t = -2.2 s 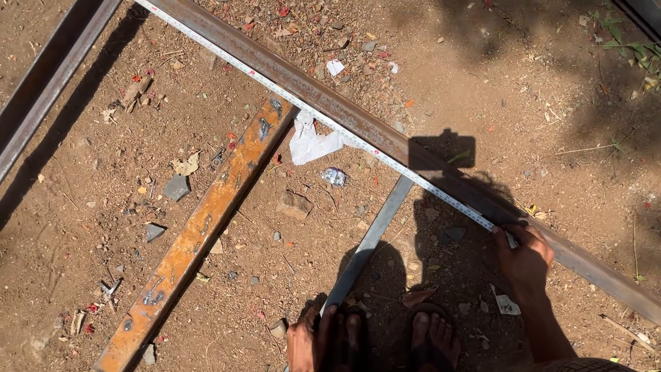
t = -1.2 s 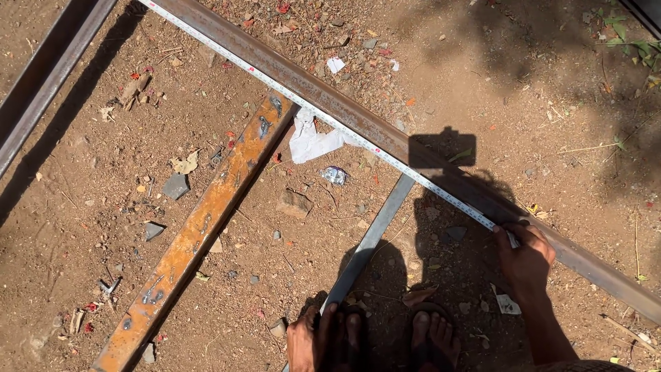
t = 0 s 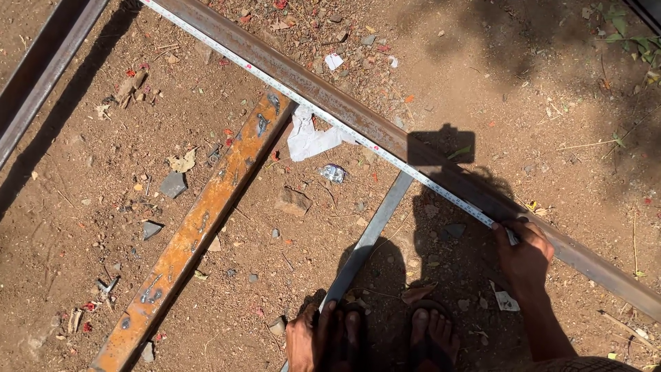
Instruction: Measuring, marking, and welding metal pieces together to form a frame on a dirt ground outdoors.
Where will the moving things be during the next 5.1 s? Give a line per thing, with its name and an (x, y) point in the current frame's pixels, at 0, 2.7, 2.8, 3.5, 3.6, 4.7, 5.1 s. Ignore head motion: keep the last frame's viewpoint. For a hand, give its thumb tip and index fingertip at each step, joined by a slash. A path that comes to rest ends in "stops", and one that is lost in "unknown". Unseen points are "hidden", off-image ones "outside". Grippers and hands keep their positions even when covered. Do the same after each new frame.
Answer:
blue and white tape measure: (511, 237) (452, 269) stops
left hand: (336, 319)/(334, 296) (328, 294)/(315, 291) (328, 295)/(316, 293) (328, 300)/(318, 291) (328, 300)/(319, 296) (332, 305)/(323, 294) (337, 308)/(324, 290)

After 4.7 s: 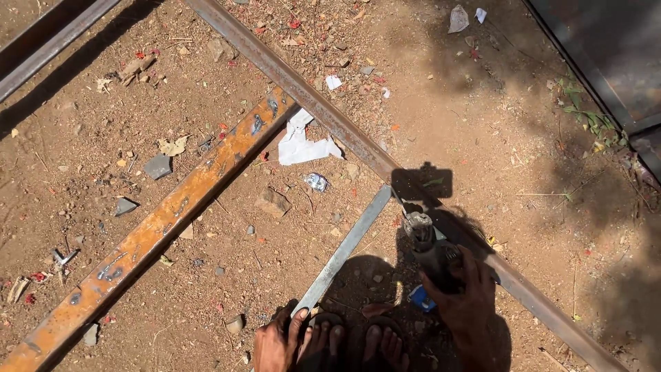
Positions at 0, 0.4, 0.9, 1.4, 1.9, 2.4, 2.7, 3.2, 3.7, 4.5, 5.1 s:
left hand: (303, 320)/(295, 309) (306, 324)/(297, 304) (307, 329)/(304, 309) (303, 318)/(293, 305) (303, 315)/(292, 317) (301, 315)/(289, 316) (301, 318)/(292, 323) (302, 319)/(292, 323) (302, 316)/(291, 316) stops

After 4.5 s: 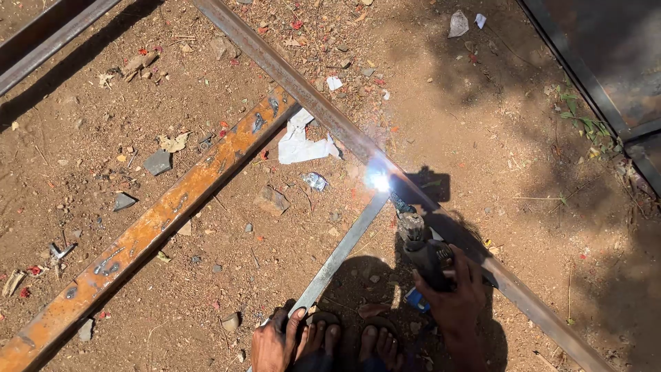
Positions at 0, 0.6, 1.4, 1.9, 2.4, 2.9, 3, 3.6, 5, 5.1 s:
black welding electrode holder: (424, 254) (423, 253) (419, 257) (419, 255) (418, 256) (418, 256) (423, 255) (419, 256) (457, 259) (467, 266)
right hand: (416, 274)/(452, 245) (417, 272)/(452, 244) (414, 273)/(447, 246) (415, 272)/(447, 244) (414, 273)/(446, 246) (413, 272)/(446, 244) (416, 273)/(451, 246) (414, 273)/(446, 245) (438, 275)/(485, 255) (449, 279)/(495, 260)

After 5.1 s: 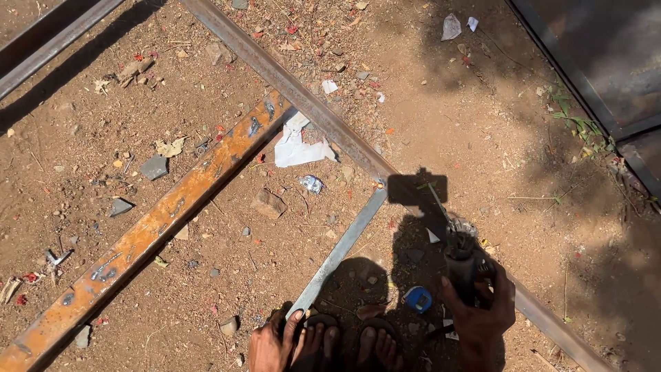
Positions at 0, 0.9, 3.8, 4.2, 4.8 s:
black welding electrode holder: (462, 265) (496, 282) hidden hidden hidden
gray flat steel bar: (338, 253) (334, 253) outside stops
right hand: (445, 278)/(489, 258) (474, 294)/(520, 279) unknown

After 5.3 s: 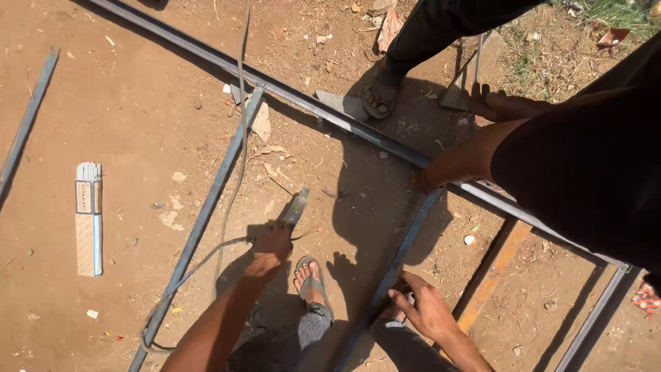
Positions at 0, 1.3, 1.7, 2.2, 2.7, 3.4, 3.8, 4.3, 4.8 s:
blue and white tape measure: hidden hidden (404, 234) (420, 252) (381, 182) (406, 194) (401, 183) stops
black welding electrode holder: (291, 215) (335, 214) stops
right hand: (390, 293)/(402, 282) (512, 329)/(508, 319) (403, 254)/(400, 239) (427, 246)/(422, 240) (535, 267)/(537, 266) (551, 247)/(550, 247) (559, 246)/(557, 243) (559, 246)/(558, 245) (481, 233)/(478, 231)

